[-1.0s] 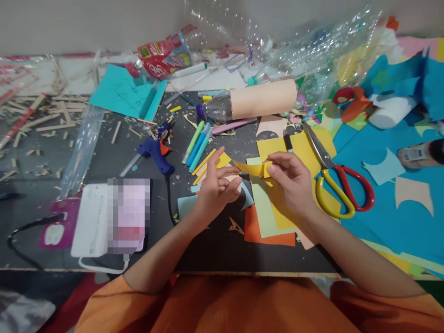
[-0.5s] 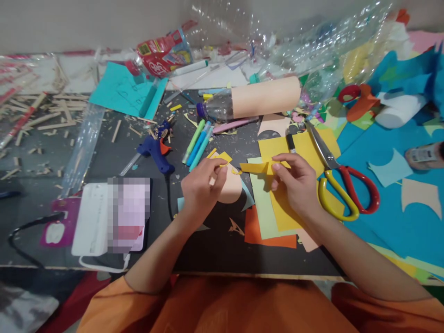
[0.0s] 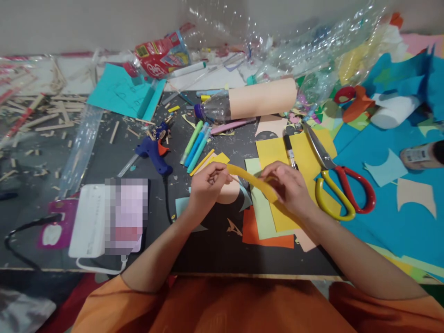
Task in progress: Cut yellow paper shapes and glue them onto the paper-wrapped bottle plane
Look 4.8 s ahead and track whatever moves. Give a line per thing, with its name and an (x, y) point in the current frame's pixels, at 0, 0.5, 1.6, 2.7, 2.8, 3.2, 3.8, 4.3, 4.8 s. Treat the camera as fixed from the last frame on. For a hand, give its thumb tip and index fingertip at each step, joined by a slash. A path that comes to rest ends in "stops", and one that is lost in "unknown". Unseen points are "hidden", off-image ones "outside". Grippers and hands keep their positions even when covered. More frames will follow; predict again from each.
long yellow paper strip: (251, 179) (256, 187) (251, 191) (245, 177) (246, 179) (247, 181) (248, 186) (246, 184) (250, 168)
small rounded yellow paper cutout: (221, 158) (219, 162) (227, 173) (222, 176) (225, 180) (230, 183) hidden hidden hidden
left hand: (228, 171)/(227, 176) (211, 170)/(219, 158) (229, 172)/(225, 176) (230, 175)/(228, 181) (233, 178)/(231, 183) (241, 182)/(238, 186) (236, 181)/(241, 186) (238, 184)/(241, 179) (231, 176)/(227, 169)
right hand: (274, 167)/(263, 178) (253, 179)/(258, 184) (252, 188)/(241, 192) (263, 185)/(259, 196) (264, 186)/(260, 197) (262, 188)/(256, 199) (263, 189)/(260, 200) (259, 182)/(254, 184) (275, 163)/(267, 158)

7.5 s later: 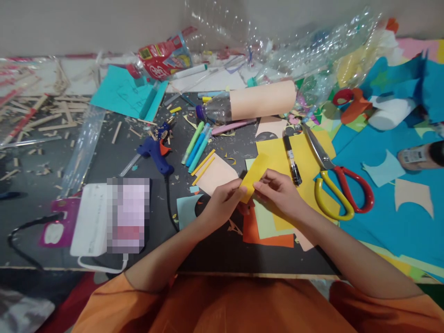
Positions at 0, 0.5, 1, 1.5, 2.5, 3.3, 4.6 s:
long yellow paper strip: (254, 176) (244, 169) (258, 174) (247, 181) (248, 172) stops
black marker pen: (291, 160) (286, 163) (280, 189) (255, 188) (289, 174) (283, 181) (291, 174)
left hand: (254, 185)/(249, 198) (231, 179)/(229, 190) (242, 185)/(237, 202) (237, 192)/(241, 194) (243, 200)/(247, 196) stops
right hand: (252, 181)/(262, 189) (280, 156)/(278, 144) (248, 191)/(265, 168) (250, 183)/(252, 171) (248, 169)/(257, 177) (247, 174)/(258, 185) (255, 169)/(267, 179)

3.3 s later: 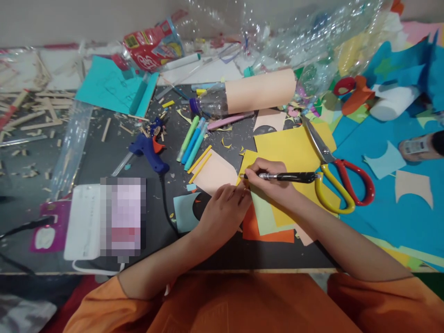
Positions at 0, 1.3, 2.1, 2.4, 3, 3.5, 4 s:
long yellow paper strip: (246, 166) (246, 167) (247, 168) (247, 168) (247, 167) (254, 164) (256, 154)
black marker pen: (283, 177) (290, 169) (294, 166) (292, 164) (292, 178) (298, 171) (303, 167)
left hand: (242, 200)/(246, 194) (242, 200)/(246, 194) (241, 199)/(246, 197) (242, 199)/(246, 195) (242, 198)/(245, 196) (243, 196)/(247, 191) (234, 174)/(237, 178)
right hand: (245, 171)/(257, 181) (253, 165)/(265, 175) (258, 165)/(273, 175) (257, 168)/(271, 176) (258, 154)/(253, 157) (273, 146)/(274, 142) (267, 138)/(272, 134)

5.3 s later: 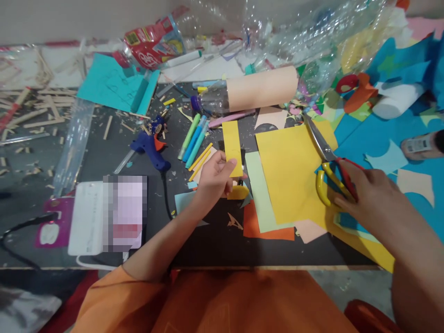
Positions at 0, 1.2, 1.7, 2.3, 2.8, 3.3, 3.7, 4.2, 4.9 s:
long yellow paper strip: (232, 148) (236, 150) (245, 154) (242, 157) (243, 159) (245, 159) (242, 165) (238, 167) (233, 164)
scissors with red and yellow handles: (330, 164) hidden (283, 204) (278, 201) (280, 201) (282, 200) (286, 201) (288, 204) (290, 208)
left hand: (239, 159)/(228, 167) (250, 162)/(242, 165) (253, 164)/(246, 177) (256, 165)/(247, 187) (255, 165)/(247, 184) (253, 165)/(247, 183) (248, 163)/(246, 180) (248, 163)/(244, 178) (243, 159)/(237, 174)

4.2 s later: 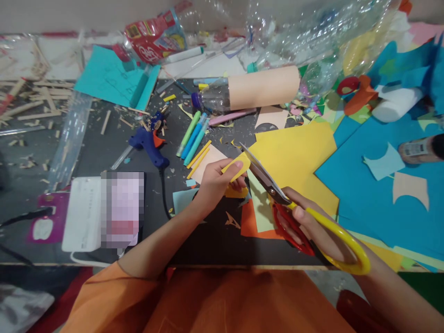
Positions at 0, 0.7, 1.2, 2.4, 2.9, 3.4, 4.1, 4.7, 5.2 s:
long yellow paper strip: (237, 166) (232, 163) (232, 163) (219, 151) (219, 152) (219, 153) (226, 159) (222, 158) (226, 160)
small rounded yellow paper cutout: (237, 192) (237, 192) (237, 192) (237, 192) (237, 192) (237, 192) (237, 192) (259, 130) (254, 158)
scissors with red and yellow handles: (287, 204) (288, 208) (289, 208) (327, 179) (325, 166) (330, 170) stops
left hand: (248, 162)/(244, 178) (243, 158)/(236, 173) (242, 155)/(235, 172) (225, 150)/(225, 148) (226, 151)/(217, 154) (225, 153)/(215, 155) (230, 160)/(224, 162) (227, 158)/(214, 160) (229, 164)/(224, 167)
right hand: (291, 207)/(278, 214) (291, 214)/(274, 210) (291, 216)/(277, 215) (310, 182)/(313, 176) (321, 175)/(324, 161) (253, 186)/(260, 192) (265, 161)/(265, 162) (263, 135)/(261, 124) (255, 154)/(262, 155)

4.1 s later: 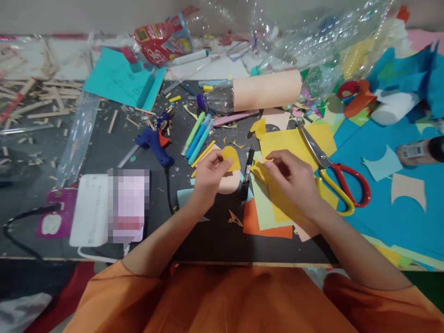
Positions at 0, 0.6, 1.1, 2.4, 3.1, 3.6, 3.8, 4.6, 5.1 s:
long yellow paper strip: (230, 158) (226, 157) (230, 159) (238, 161) (245, 170) (242, 167) (241, 170) (239, 169) (235, 170)
small rounded yellow paper cutout: (259, 128) (263, 131) (258, 157) (245, 153) (254, 148) (243, 153) (239, 157) (245, 167) (250, 169)
left hand: (234, 159)/(228, 161) (231, 157)/(218, 159) (234, 163)/(228, 166) (240, 168)/(236, 170) (244, 167)/(232, 179) (245, 167)/(234, 169) (242, 167)/(233, 164) (246, 171)/(237, 168) (235, 167)/(235, 162)
right hand: (268, 161)/(267, 162) (266, 136)/(264, 125) (258, 154)/(265, 154) (246, 166)/(246, 147) (251, 165)/(247, 161) (242, 170)/(250, 149) (241, 171)/(246, 152) (247, 163)/(249, 159) (246, 165)/(246, 167)

